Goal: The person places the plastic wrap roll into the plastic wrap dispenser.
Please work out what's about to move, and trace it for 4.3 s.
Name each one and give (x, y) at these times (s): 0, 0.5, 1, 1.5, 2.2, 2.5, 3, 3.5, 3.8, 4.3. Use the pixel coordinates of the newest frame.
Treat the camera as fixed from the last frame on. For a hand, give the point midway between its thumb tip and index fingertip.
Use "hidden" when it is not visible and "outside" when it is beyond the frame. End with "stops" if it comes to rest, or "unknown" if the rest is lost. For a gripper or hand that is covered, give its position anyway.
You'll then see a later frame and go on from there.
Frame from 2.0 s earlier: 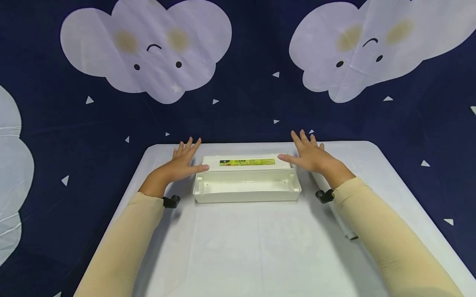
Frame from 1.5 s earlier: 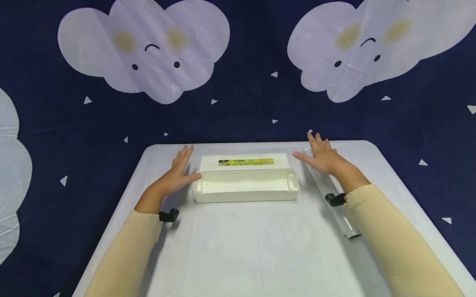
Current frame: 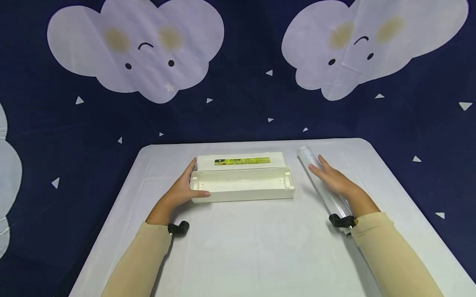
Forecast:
clear plastic wrap roll: (323, 186) (323, 186) (324, 185) (326, 185) (326, 184) (326, 182) (326, 178) (323, 171) (323, 168) (318, 164)
right hand: (316, 160) (321, 165) (321, 175) (324, 181) (326, 181) (327, 179) (325, 174) (324, 168) (322, 164) (316, 160)

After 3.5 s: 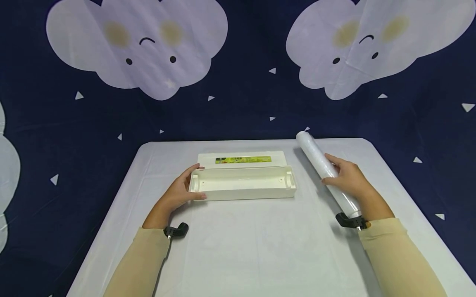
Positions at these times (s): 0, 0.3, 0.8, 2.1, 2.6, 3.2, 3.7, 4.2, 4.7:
clear plastic wrap roll: (327, 172) (327, 168) (322, 164) (299, 159) (287, 157) (276, 159) (266, 161) (259, 164) (254, 168)
right hand: (325, 167) (324, 163) (319, 159) (295, 155) (283, 155) (273, 156) (264, 160) (259, 164) (254, 168)

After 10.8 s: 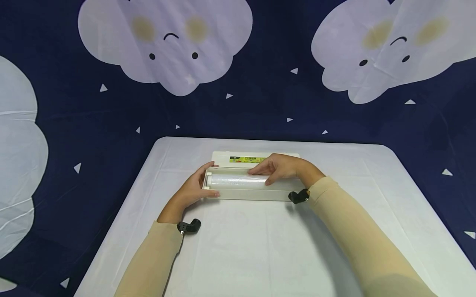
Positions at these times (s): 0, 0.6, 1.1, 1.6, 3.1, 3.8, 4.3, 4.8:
right hand: (259, 180) (266, 180) (272, 179) (278, 179) (297, 172) (303, 172) (304, 176) (303, 180)

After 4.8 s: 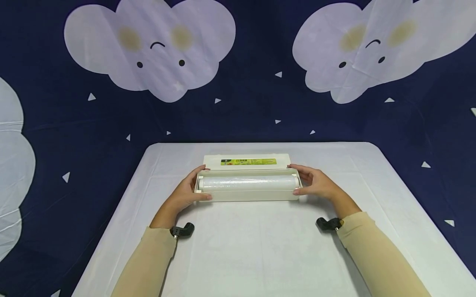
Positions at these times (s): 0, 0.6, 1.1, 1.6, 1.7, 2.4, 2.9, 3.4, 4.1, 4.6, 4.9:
white dispenser lid with yellow-green label: (248, 162) (248, 162) (248, 162) (248, 162) (248, 162) (248, 162) (248, 160) (248, 160) (237, 152) (233, 144) (235, 142)
left hand: (209, 182) (209, 182) (209, 181) (203, 174) (199, 165) (208, 158) (217, 162) (218, 162) (207, 158) (200, 153) (201, 150)

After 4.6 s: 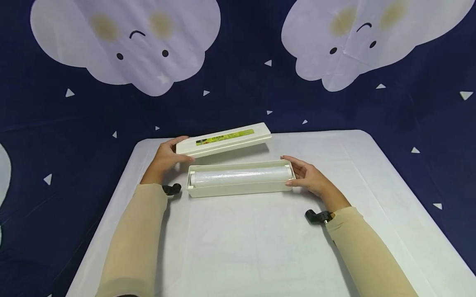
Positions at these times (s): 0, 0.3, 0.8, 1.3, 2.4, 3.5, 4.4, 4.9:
white dispenser lid with yellow-green label: (224, 138) (226, 136) (229, 139) (232, 147) (236, 160) (240, 166) stops
left hand: (190, 148) (191, 145) (191, 147) (193, 154) (196, 167) (200, 170) stops

